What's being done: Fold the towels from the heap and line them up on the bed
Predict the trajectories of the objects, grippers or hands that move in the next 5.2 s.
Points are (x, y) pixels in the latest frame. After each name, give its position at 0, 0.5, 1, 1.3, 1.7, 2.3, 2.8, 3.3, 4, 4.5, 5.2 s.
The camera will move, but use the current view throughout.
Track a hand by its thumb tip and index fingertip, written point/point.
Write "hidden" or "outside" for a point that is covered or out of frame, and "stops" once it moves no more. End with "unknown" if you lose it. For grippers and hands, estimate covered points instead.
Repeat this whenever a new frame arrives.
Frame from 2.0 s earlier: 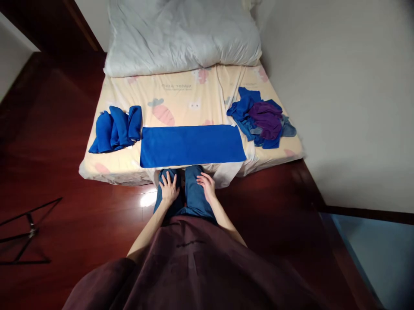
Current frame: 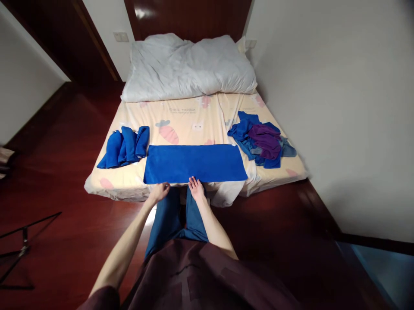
blue towel: (195, 164) (195, 164) (195, 164) (195, 163) (195, 164) (195, 161) (196, 156) (190, 140) (172, 170) (177, 192) (182, 133)
left hand: (169, 187)/(171, 188) (192, 146)/(191, 145) (196, 146)/(194, 148) (195, 140)/(193, 144) (196, 144)/(194, 147) (194, 137)/(194, 141) (189, 126)/(188, 133) (162, 108)/(158, 120) (120, 141)/(114, 151) (133, 172)/(134, 175) (148, 149)/(148, 151)
right hand: (198, 181)/(194, 177) (198, 181)/(198, 182) (197, 182)/(195, 180) (198, 183)/(195, 181) (199, 180)/(196, 180) (199, 176)/(196, 181) (209, 173)/(203, 178) (235, 135)/(228, 149) (222, 147)/(226, 160) (227, 168)/(230, 175) (219, 145)/(218, 151)

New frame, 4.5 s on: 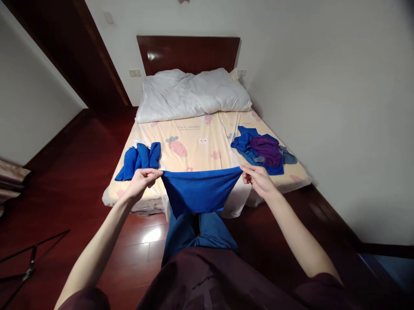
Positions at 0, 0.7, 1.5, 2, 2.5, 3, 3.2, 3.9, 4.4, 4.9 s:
blue towel: (200, 189) (197, 143) (197, 172) (196, 173) (196, 174) (197, 175) (196, 174) (197, 175) (196, 169) (196, 170)
left hand: (163, 173)/(162, 177) (169, 157)/(168, 160) (181, 188)/(178, 192) (179, 187)/(177, 193) unknown
right hand: (240, 167)/(242, 174) (229, 152)/(228, 157) (217, 184)/(218, 189) (218, 184)/(219, 189) (209, 160)/(212, 164) (208, 154)/(209, 156) (209, 153)/(209, 155) (208, 154)/(208, 155) (202, 151)/(202, 146) (200, 154)/(204, 149)

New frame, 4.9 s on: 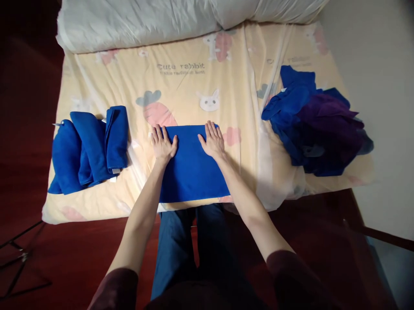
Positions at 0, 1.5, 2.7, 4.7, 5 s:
left hand: (177, 136)/(164, 125) (171, 192)/(165, 176) (172, 196)/(165, 182) (162, 202)/(170, 192) (159, 206)/(166, 196)
right hand: (200, 134)/(206, 123) (218, 181)/(220, 167) (229, 182)/(225, 171) (223, 193)/(219, 187) (224, 199)/(219, 195)

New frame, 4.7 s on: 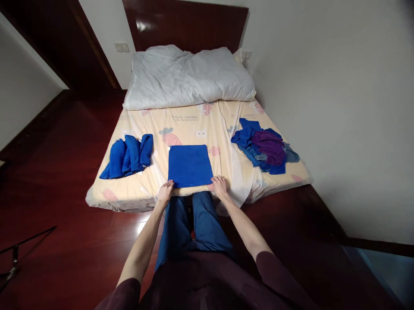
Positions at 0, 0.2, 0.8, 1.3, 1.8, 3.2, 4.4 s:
left hand: (171, 189)/(176, 184) (168, 191)/(173, 186) (169, 189)/(172, 188) (169, 189)/(172, 186) (171, 185)/(171, 185) (169, 182)/(169, 184) (169, 180)/(167, 183)

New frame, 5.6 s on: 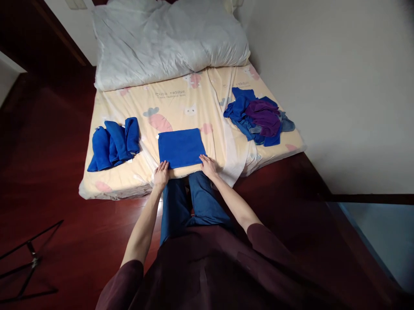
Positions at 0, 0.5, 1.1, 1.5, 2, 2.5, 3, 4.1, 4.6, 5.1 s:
left hand: (166, 171)/(170, 162) (162, 169)/(166, 161) (162, 173)/(166, 166) (162, 176)/(166, 169) (161, 175)/(164, 169) (161, 169)/(162, 169) (161, 166)/(163, 169) (163, 170)/(162, 168) (169, 174)/(170, 166) (164, 172)/(168, 163)
right hand: (202, 164)/(197, 156) (204, 162)/(199, 156) (205, 166)/(200, 161) (206, 168)/(202, 163) (207, 166)/(204, 162) (206, 160)/(206, 163) (206, 156)/(205, 159) (206, 161)/(202, 157) (202, 166)/(197, 160) (204, 164)/(197, 158)

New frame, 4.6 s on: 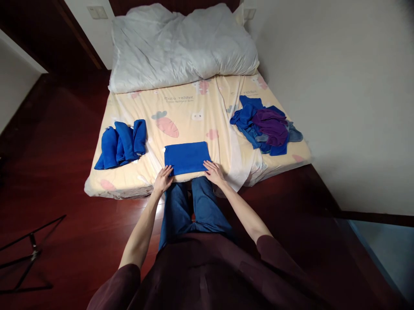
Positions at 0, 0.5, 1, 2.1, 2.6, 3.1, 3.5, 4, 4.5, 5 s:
blue towel: (187, 158) (187, 158) (188, 163) (187, 163) (187, 163) (187, 161) (186, 162) stops
left hand: (173, 177)/(174, 168) (168, 174)/(173, 166) (167, 182)/(172, 172) (166, 171)/(166, 172) (169, 174)/(169, 167) (170, 177)/(172, 165) (168, 174)/(173, 165) (166, 181)/(172, 172) (166, 178)/(169, 171) (166, 168)/(164, 166)
right hand: (206, 171)/(201, 164) (208, 169)/(202, 162) (211, 173)/(204, 167) (209, 162)/(210, 165) (210, 165)/(207, 160) (207, 169)/(203, 162) (208, 168)/(203, 160) (211, 172)/(205, 165) (211, 169)/(207, 164) (208, 161)/(210, 161)

